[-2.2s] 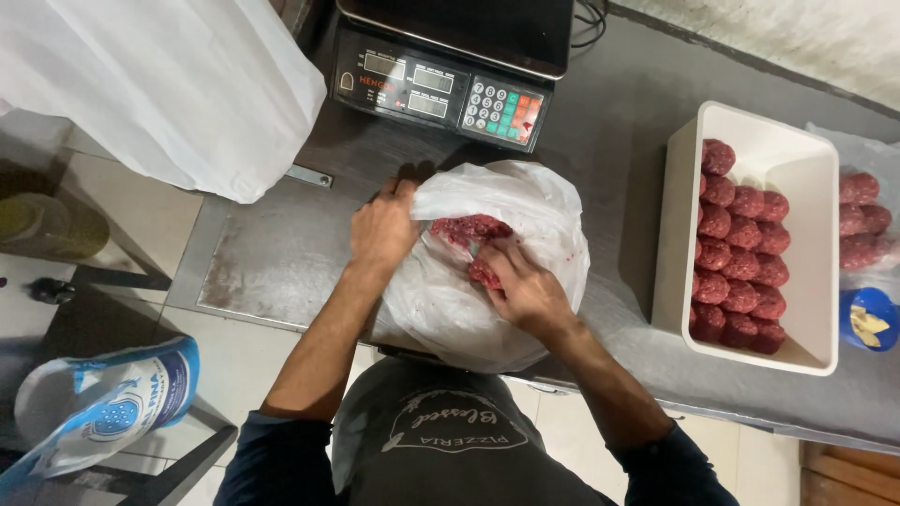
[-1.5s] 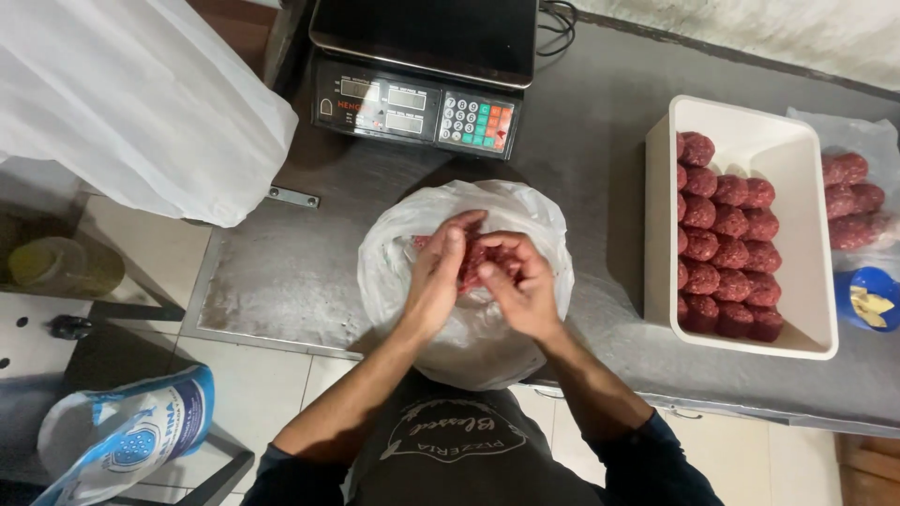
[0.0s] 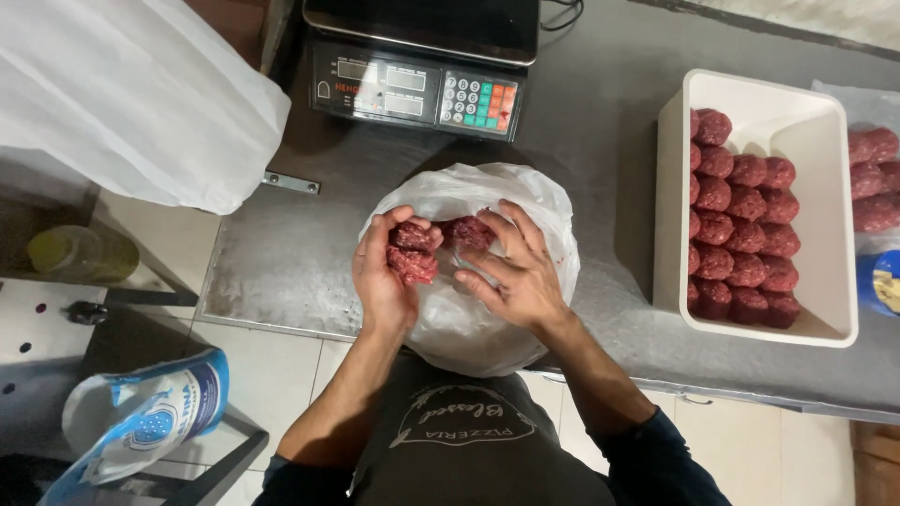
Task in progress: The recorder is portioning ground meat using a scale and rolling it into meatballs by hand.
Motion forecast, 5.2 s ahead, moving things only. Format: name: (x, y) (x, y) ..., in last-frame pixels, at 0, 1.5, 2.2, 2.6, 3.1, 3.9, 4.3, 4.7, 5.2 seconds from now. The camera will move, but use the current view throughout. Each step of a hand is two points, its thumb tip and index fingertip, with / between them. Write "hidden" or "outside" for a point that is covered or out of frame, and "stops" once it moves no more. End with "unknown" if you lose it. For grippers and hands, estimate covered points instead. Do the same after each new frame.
ground meat portion (meatball): (412, 253) (464, 253) (507, 260) (500, 254) (504, 250) (503, 256) (515, 200) outside outside
left hand: (372, 219)/(405, 211) (452, 200)/(466, 205) (469, 239)/(481, 229) (507, 269)/(477, 206) (511, 304)/(475, 207) (489, 278)/(459, 184) (434, 248)/(405, 197) (412, 276)/(378, 229) (425, 283)/(404, 243)
right hand: (457, 271)/(462, 253) (488, 281)/(474, 234) (552, 227)/(512, 186) (538, 218)/(496, 225) (543, 229)/(512, 231) (523, 216)/(508, 232) (537, 145)/(520, 167) outside outside

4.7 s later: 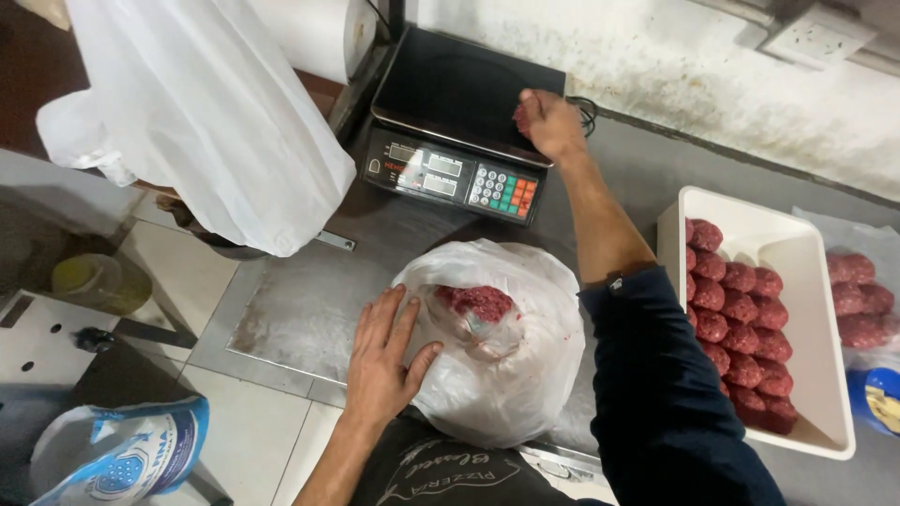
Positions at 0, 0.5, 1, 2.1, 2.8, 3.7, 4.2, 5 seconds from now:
left hand: (442, 347)/(418, 300) (451, 355)/(437, 314) (465, 366)/(462, 320) (466, 362)/(460, 317) (470, 370)/(463, 333) (486, 343)/(487, 320) (486, 328)/(484, 319) (467, 313)/(464, 300)
right hand: (527, 95)/(529, 101) (574, 89)/(575, 77) (546, 160)/(561, 128) (544, 144)/(546, 135) (540, 273)/(542, 250) (487, 336)/(491, 322) (509, 322)/(508, 314) (540, 113)/(545, 110)

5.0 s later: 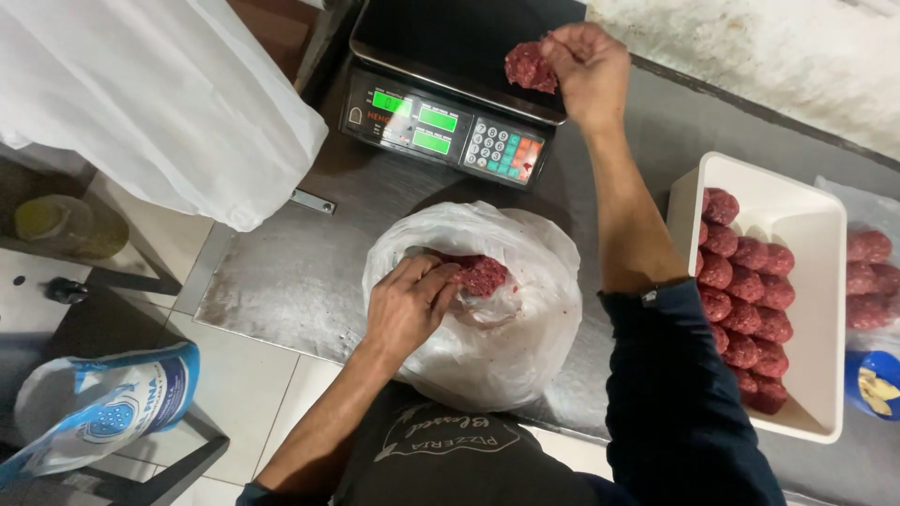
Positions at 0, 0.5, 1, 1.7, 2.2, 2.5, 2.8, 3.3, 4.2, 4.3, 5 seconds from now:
left hand: (456, 281)/(452, 267) (451, 279)/(452, 268) (474, 292)/(475, 286) (472, 293)/(473, 283) (476, 293)/(483, 287) (472, 285)/(475, 276) (484, 293)/(477, 259) (473, 293)/(472, 270) (457, 284)/(454, 275) (456, 290)/(456, 277) (454, 281)/(454, 273)
right hand: (545, 47)/(551, 43) (572, 154)/(566, 156) (482, 300)/(485, 281) (483, 294)/(487, 281) (487, 298)/(492, 284) (510, 287)/(515, 275) (499, 288)/(502, 273) (488, 291)/(492, 283) (543, 188)/(534, 170) (549, 128)/(544, 105) (552, 45)/(550, 39)

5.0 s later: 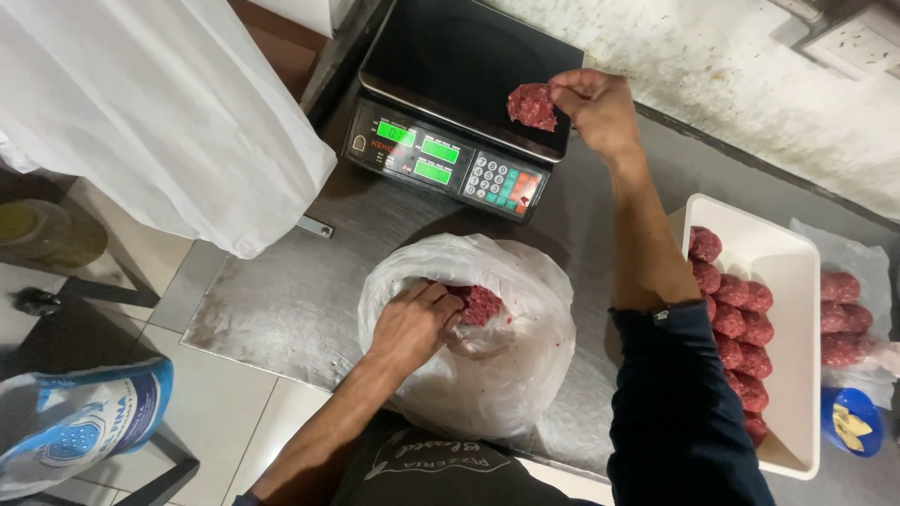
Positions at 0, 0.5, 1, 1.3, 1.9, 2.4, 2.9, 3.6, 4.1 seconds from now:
ground meat portion (meatball): (532, 107) (532, 107) (532, 107) (532, 107) (532, 107) (532, 107) (532, 107) (532, 107) (520, 90)
left hand: (454, 313)/(454, 304) (458, 312)/(455, 299) (446, 307)/(444, 297) (448, 309)/(444, 301) (440, 314)/(441, 307) (439, 322)/(436, 314) (433, 325)/(432, 316) (429, 318)/(426, 316) (413, 321)/(411, 316)
right hand: (555, 94)/(553, 88) (572, 101)/(555, 83) (571, 95)/(569, 92) (574, 101)/(560, 86) (590, 82)/(592, 78) (571, 74)/(572, 64) (579, 90)/(577, 80) (470, 310)/(482, 307) (498, 82)/(508, 62)

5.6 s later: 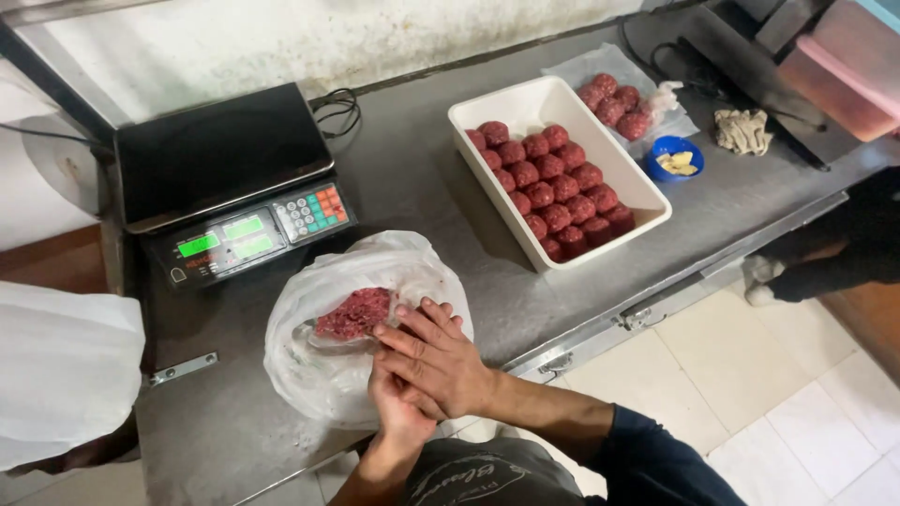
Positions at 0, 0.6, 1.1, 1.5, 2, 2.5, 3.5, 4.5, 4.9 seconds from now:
ground meat portion (meatball): hidden hidden (782, 383) (789, 448) outside outside hidden hidden hidden
left hand: (393, 345)/(428, 312) (665, 347)/(661, 348) (652, 361)/(693, 304) (657, 419)/(712, 366) outside/(753, 505) outside outside/(839, 467) outside outside
right hand: (402, 395)/(377, 355) (677, 302)/(623, 284) (771, 389)/(710, 364) (772, 443)/(722, 434) outside outside outside outside outside

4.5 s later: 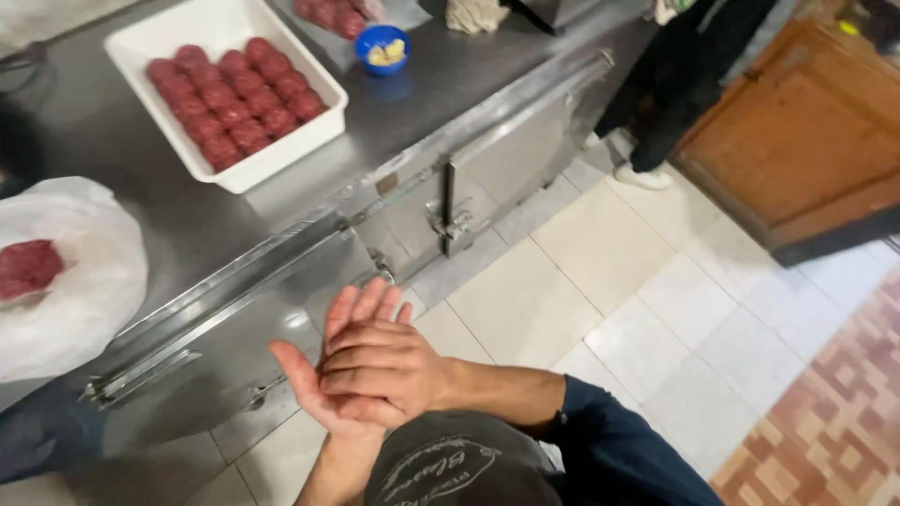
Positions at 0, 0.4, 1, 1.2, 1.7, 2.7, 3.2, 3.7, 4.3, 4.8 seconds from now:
ground meat portion (meatball): hidden hidden hidden hidden (298, 349) (322, 352) (346, 352) (358, 345) (344, 341) (338, 359)
left hand: (274, 350)/(351, 294) (285, 345)/(358, 289) (253, 335)/(328, 286) (268, 331)/(339, 289) (249, 328)/(316, 268) (282, 320)/(327, 293) (268, 328)/(325, 288) (310, 316)/(358, 308) (335, 339)/(330, 297) (285, 407)/(333, 315)
right hand: (338, 403)/(326, 386) (344, 384)/(345, 382) (337, 437)/(309, 403) (326, 421)/(285, 374) (327, 429)/(279, 370) (359, 374)/(288, 307) (388, 338)/(322, 288) (364, 351)/(331, 289) (369, 281)/(319, 280) (369, 281)/(308, 286)

